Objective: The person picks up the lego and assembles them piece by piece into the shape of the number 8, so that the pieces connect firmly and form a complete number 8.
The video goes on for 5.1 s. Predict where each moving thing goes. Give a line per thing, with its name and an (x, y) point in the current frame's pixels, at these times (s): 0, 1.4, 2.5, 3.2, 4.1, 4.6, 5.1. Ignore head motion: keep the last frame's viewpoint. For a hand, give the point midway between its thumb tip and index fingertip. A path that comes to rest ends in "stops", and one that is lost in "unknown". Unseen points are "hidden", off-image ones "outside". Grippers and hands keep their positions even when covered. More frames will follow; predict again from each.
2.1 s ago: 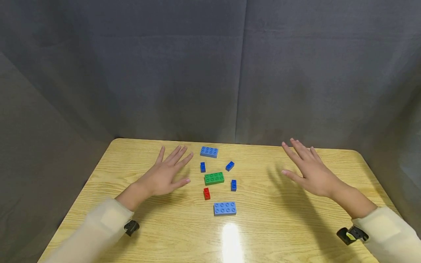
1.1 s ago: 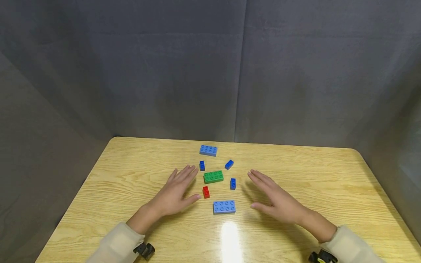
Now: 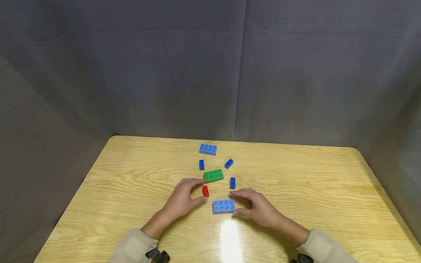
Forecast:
small red lego brick: (205, 191) (206, 193) (213, 202) (214, 204) stops
left hand: (207, 186) (209, 189) (215, 198) (217, 201) stops

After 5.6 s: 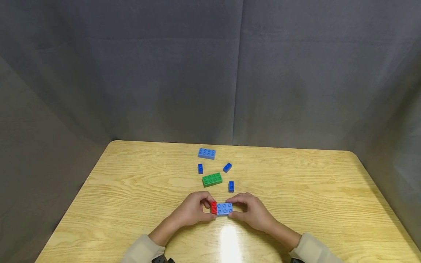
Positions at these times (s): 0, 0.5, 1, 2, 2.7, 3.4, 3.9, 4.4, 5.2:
small dark blue lego brick: (231, 186) (231, 186) (231, 186) (231, 186) (231, 186) (233, 187) (234, 190) (233, 200) (230, 207)
right hand: (227, 204) (227, 204) (229, 197) (230, 182) (229, 183) (230, 183) (231, 187) (230, 195) (228, 203)

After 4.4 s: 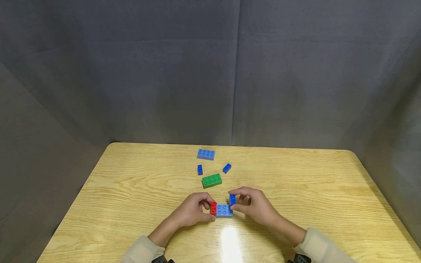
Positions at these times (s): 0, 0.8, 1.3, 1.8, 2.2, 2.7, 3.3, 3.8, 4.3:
small dark blue lego brick: (232, 200) (230, 208) stops
right hand: (230, 196) (228, 203) (227, 204) stops

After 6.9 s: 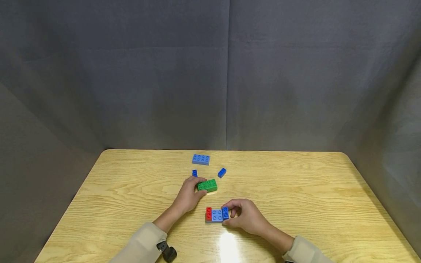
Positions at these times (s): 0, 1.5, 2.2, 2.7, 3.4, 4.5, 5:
green lego brick: (207, 186) (217, 199) (217, 209) stops
left hand: (208, 182) (218, 195) (218, 205) (217, 206) (218, 204) (219, 207) (218, 208)

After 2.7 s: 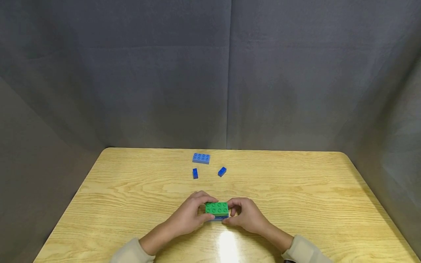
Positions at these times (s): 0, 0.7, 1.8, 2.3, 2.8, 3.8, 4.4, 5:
right hand: (223, 211) (223, 212) (223, 212) (223, 212) (223, 212) (224, 211) (228, 189) (223, 167)

